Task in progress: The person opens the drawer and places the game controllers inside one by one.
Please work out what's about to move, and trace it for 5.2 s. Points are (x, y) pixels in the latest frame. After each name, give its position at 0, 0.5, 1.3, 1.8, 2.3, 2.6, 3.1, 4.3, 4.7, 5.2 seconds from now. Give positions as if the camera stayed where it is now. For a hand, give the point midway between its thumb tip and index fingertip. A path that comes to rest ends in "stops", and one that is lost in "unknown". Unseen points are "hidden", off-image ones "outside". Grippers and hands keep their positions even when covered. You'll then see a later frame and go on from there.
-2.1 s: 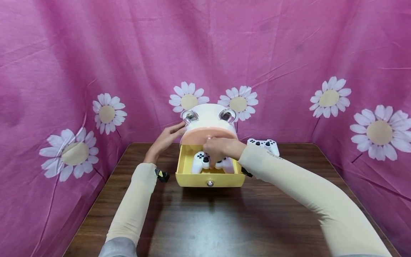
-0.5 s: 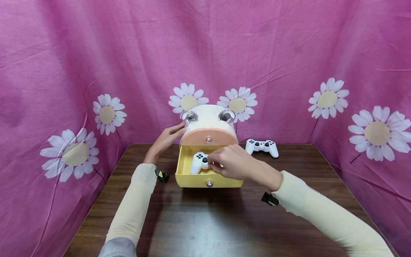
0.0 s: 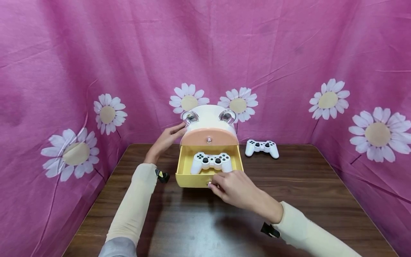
yellow drawer: (210, 171) (210, 171) (210, 171) (210, 167) (209, 158) (209, 155) stops
right hand: (216, 188) (218, 189) (215, 190) (216, 183) (213, 168) (213, 162) (213, 157) (214, 170) stops

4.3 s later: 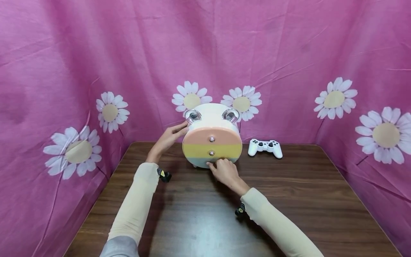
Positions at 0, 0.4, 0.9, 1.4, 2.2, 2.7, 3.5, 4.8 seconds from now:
pale green drawer: (211, 163) (212, 163) (212, 163) (211, 164) (212, 172) (212, 177) stops
right hand: (217, 169) (216, 169) (216, 169) (216, 171) (217, 189) (218, 200) (218, 207) (247, 168)

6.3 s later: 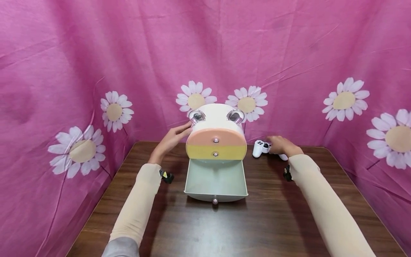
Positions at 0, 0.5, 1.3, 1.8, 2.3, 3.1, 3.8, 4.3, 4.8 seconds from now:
white game controller: (270, 148) (270, 153) (272, 155) (272, 157) (273, 157) (276, 153) (271, 155) (260, 159) (245, 163)
right hand: (274, 146) (274, 153) (275, 156) (275, 158) (276, 159) (278, 157) (277, 160) (267, 164) (249, 167)

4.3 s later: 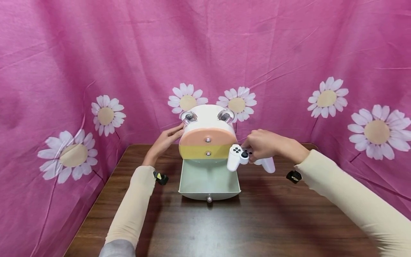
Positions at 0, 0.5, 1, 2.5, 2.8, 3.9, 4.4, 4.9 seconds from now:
white game controller: (250, 156) (236, 160) (221, 162) (211, 171) stops
right hand: (257, 160) (240, 164) (225, 165) (214, 172) (215, 174) (213, 174) (212, 176) (214, 192)

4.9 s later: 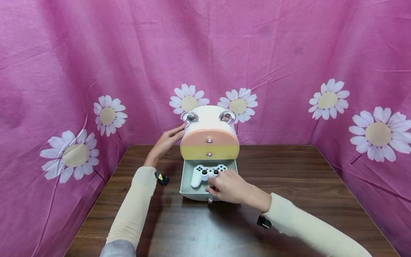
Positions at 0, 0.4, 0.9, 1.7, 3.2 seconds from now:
pale green drawer: (210, 181) (210, 181) (210, 181) (211, 179) (210, 167)
right hand: (215, 193) (217, 205) (216, 207) (217, 202) (215, 174)

